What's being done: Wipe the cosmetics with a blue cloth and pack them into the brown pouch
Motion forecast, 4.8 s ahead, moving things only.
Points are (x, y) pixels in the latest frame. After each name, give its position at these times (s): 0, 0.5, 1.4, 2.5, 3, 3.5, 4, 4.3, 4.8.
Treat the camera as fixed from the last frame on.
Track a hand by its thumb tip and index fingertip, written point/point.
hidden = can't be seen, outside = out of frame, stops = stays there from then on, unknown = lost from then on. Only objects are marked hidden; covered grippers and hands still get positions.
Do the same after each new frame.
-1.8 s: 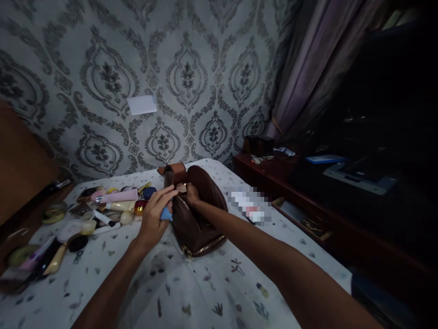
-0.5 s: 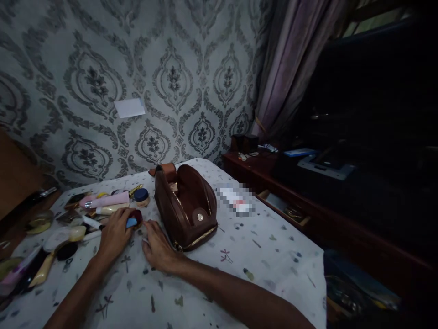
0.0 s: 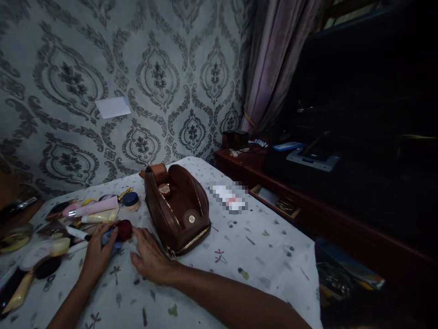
blue cloth: (109, 239) (116, 249) (116, 262) (109, 260) (110, 275) (108, 270) (108, 265) (96, 263) (110, 264)
red jar with gold lid: (124, 230) (128, 242) (127, 252) (119, 250) (110, 262) (109, 261) (109, 276) (96, 283) (117, 254)
left hand: (118, 227)/(120, 223) (123, 229)/(124, 229) (125, 258)/(128, 239) (115, 258)/(115, 237) (117, 272)/(115, 247) (111, 263)/(112, 246) (107, 262)/(113, 250) (106, 252)/(108, 250) (110, 251)/(114, 243)
right hand: (131, 257)/(129, 229) (124, 265)/(127, 230) (133, 263)/(128, 239) (119, 266)/(126, 236) (117, 261)/(117, 257) (110, 278)/(119, 255) (112, 292)/(110, 265) (109, 296)/(104, 269) (112, 276)/(123, 238)

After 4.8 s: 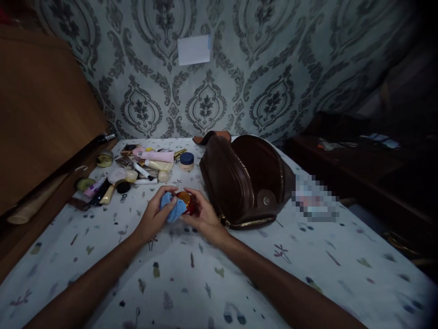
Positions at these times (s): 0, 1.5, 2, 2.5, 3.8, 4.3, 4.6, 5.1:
blue cloth: (173, 207) (169, 207) (164, 210) (214, 188) (231, 193) (230, 194) (232, 194) (227, 195)
red jar with gold lid: (186, 202) (183, 205) (178, 209) (241, 162) (228, 169) (229, 169) stops
left hand: (176, 196)/(176, 191) (178, 200)/(180, 192) (171, 187)/(176, 195) (227, 149)/(231, 164) (244, 188)/(245, 176) (242, 190)/(245, 176) stops
right hand: (176, 217)/(184, 190) (174, 218)/(186, 197) (174, 226)/(174, 193) (246, 181)/(250, 145) (223, 166)/(226, 163) unknown

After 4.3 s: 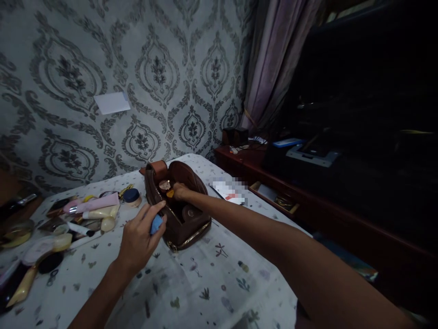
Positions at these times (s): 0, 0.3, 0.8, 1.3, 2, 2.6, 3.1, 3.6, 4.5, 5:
blue cloth: (156, 224) (156, 224) (154, 227) (152, 233) (81, 230) (103, 232) (132, 258) (191, 312) (98, 245) (98, 245)
left hand: (164, 216)/(166, 203) (165, 217)/(167, 202) (163, 218)/(166, 203) (162, 224)/(160, 201) (104, 235)/(111, 216) (109, 235)/(118, 216) outside (205, 317)/(215, 299) (100, 215)/(104, 216) (104, 211)/(103, 206)

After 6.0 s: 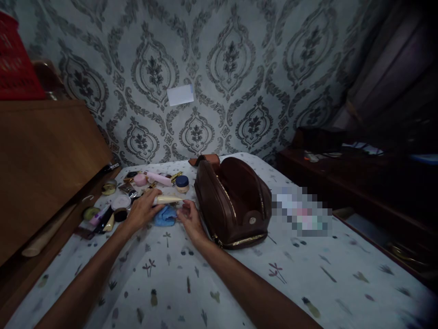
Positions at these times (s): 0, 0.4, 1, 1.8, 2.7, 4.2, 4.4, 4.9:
blue cloth: (166, 217) (166, 217) (155, 207) (155, 227) (154, 222) (166, 205) (175, 211) (173, 218)
cream tube with white cap: (168, 199) (169, 205) (175, 219) (170, 235) (172, 229) (170, 233) (176, 228) (185, 223)
left hand: (163, 203)/(162, 197) (169, 208)/(165, 198) (159, 208)/(159, 204) (166, 208)/(161, 220) (163, 209)/(167, 205) (164, 208)/(169, 195) (171, 216)/(177, 205) (175, 218)/(173, 209)
right hand: (177, 212)/(181, 202) (173, 213)/(180, 198) (181, 214)/(185, 212) (170, 234)/(173, 226) (172, 226)/(177, 222) (174, 225)/(173, 218) (178, 224)/(180, 213) (178, 224)/(178, 211)

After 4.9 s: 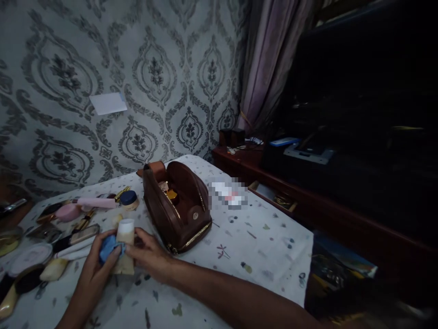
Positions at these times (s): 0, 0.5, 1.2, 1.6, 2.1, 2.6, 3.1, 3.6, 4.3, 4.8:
blue cloth: (109, 248) (110, 253) (109, 247) (117, 246) (101, 202) (92, 204) (112, 199) (121, 229) (111, 239) (101, 250)
cream tube with white cap: (125, 247) (124, 244) (122, 241) (126, 248) (132, 254) (134, 249) (134, 246) (137, 243) (123, 257) (118, 252)
long pink tube: (96, 203) (96, 203) (96, 203) (96, 203) (96, 203) (99, 213) (90, 212) stops
left hand: (119, 244)/(117, 234) (121, 250)/(121, 244) (121, 243)/(126, 240) (124, 243)/(121, 247) (100, 217)/(111, 198) (94, 207)/(93, 202) (115, 200)/(114, 195) (122, 231)/(132, 214) (118, 236)/(118, 231) (106, 229)/(110, 231)

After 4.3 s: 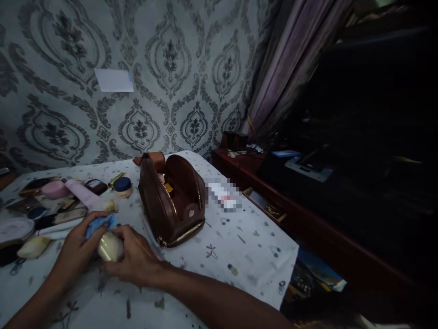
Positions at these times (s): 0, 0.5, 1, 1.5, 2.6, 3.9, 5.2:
blue cloth: (100, 225) (87, 235) (89, 234) (99, 229) (90, 231) (105, 265) (99, 245)
cream tube with white cap: (110, 245) (106, 239) (109, 238) (116, 229) (105, 243) (118, 241) (102, 262)
left hand: (108, 223)/(108, 218) (96, 214)/(100, 216) (82, 210)/(106, 206) (100, 217)/(115, 215) (87, 214)/(104, 202) (109, 265)/(111, 262) (105, 240)/(107, 235)
right hand: (99, 275)/(110, 233) (111, 256)/(105, 232) (106, 239)/(106, 233) (108, 243)/(115, 220) (103, 243)/(106, 228) (118, 223)/(122, 227) (111, 230)/(112, 220)

